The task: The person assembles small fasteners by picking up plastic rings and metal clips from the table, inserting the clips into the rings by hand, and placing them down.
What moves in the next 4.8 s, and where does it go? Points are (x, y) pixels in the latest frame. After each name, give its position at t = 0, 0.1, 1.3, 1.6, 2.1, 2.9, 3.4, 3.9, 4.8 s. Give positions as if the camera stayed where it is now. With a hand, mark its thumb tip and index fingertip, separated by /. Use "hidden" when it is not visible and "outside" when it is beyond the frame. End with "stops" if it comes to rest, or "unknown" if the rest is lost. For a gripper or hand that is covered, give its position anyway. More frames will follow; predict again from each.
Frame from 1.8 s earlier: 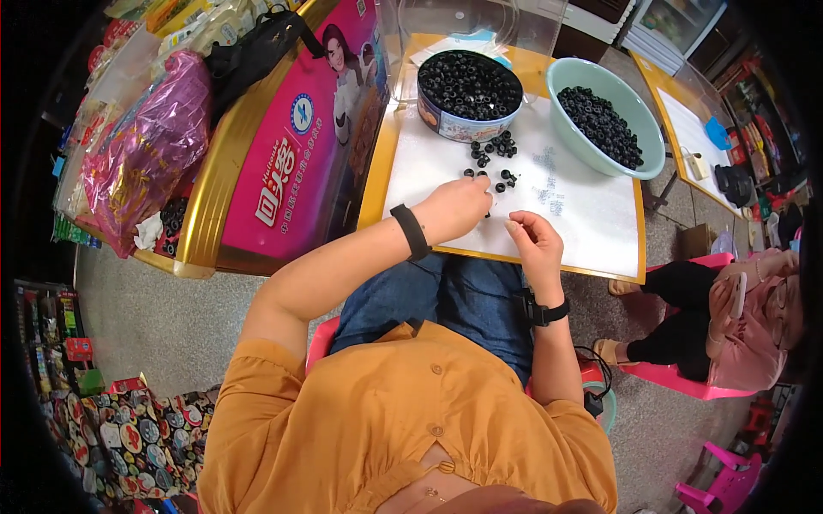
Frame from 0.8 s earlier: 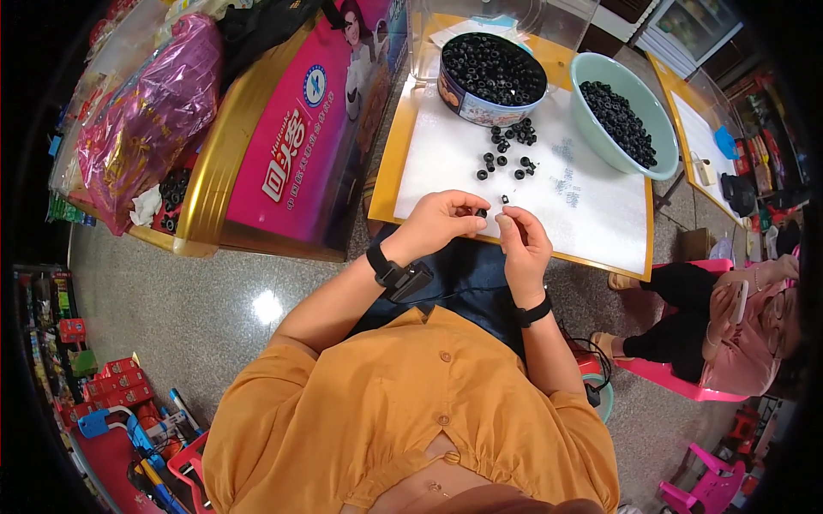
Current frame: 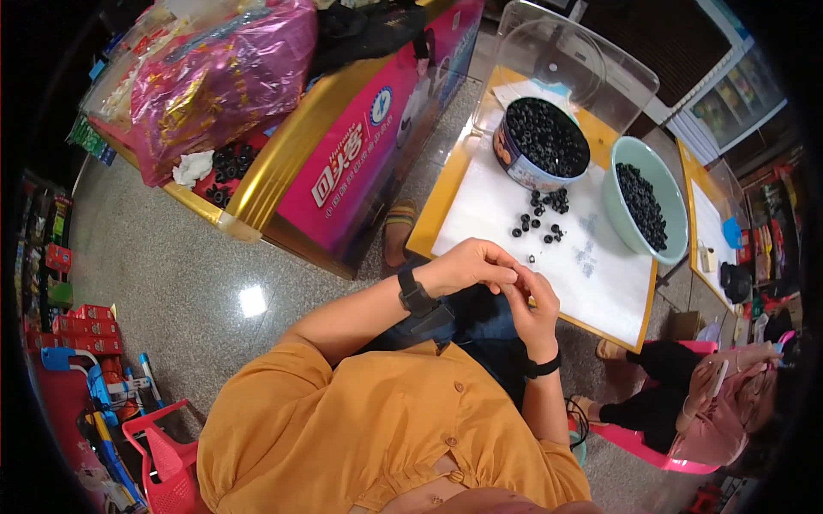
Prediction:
black plastic ring: hidden hidden (510, 246) (514, 247) (511, 245) (506, 243) (519, 263) (519, 270) (521, 279)
small black insert with metal clip: (531, 258) (531, 258) (531, 258) (531, 258) (531, 258) (531, 256) (530, 269) (527, 274) (529, 283)
left hand: (513, 274)/(520, 272) (513, 273)/(520, 272) (505, 248)/(513, 245) (506, 245)/(515, 243) (500, 242)/(507, 237) (504, 247)/(512, 237) (516, 269)/(525, 258) (514, 276)/(523, 262) (516, 286)/(530, 272)
right hand: (510, 283)/(516, 265) (509, 281)/(517, 263) (550, 274)/(537, 275) (554, 268)/(540, 276) (546, 260)/(543, 262) (533, 262)/(529, 256) (538, 272)/(533, 262) (531, 277)/(531, 268) (538, 281)/(534, 270)

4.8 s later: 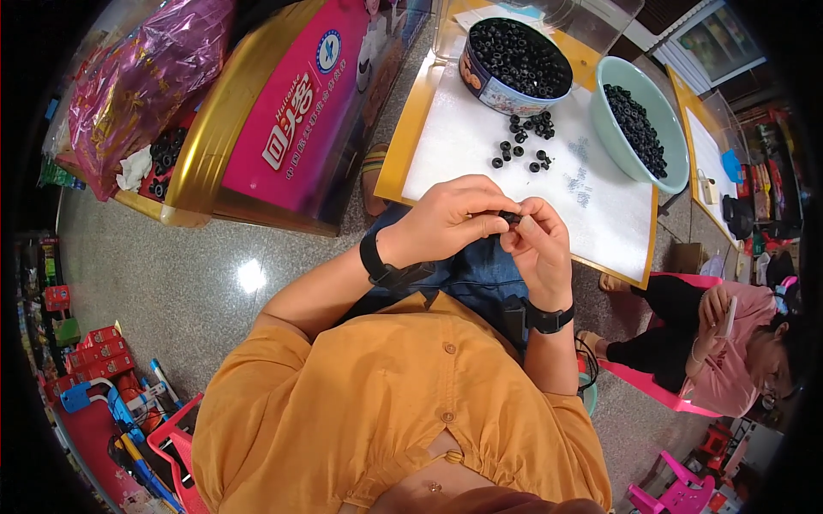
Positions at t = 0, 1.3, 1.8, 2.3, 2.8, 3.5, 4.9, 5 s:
black plastic ring: (507, 216) (506, 225) (508, 224) (492, 228) hidden hidden hidden hidden
left hand: (501, 225)/(516, 208) (498, 234)/(517, 218) (498, 230)/(517, 216) (523, 261)/(516, 218) (499, 196)/(493, 160) (484, 183)/(490, 172) (470, 194)/(486, 186) (469, 195)/(482, 187)
right hand: (527, 217)/(522, 204) (528, 227)/(492, 221) (527, 223)/(495, 215) (501, 233)/(483, 231) (645, 139)/(640, 130) (518, 160)/(524, 149) (557, 179)/(559, 178) (542, 183)/(545, 182)

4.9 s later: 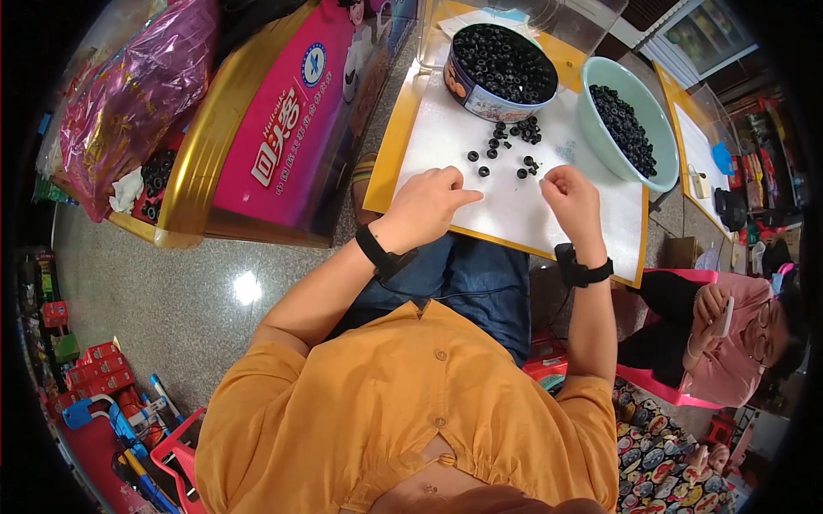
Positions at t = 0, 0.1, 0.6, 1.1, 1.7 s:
left hand: (458, 203)/(474, 194) (457, 204)/(470, 195) (480, 207)/(485, 204) (478, 199)/(492, 200) (477, 196)/(487, 190)
right hand: (545, 183)/(547, 182) (530, 188)/(533, 187) (491, 206)/(490, 201) (487, 213)/(487, 194) (538, 173)/(537, 167)

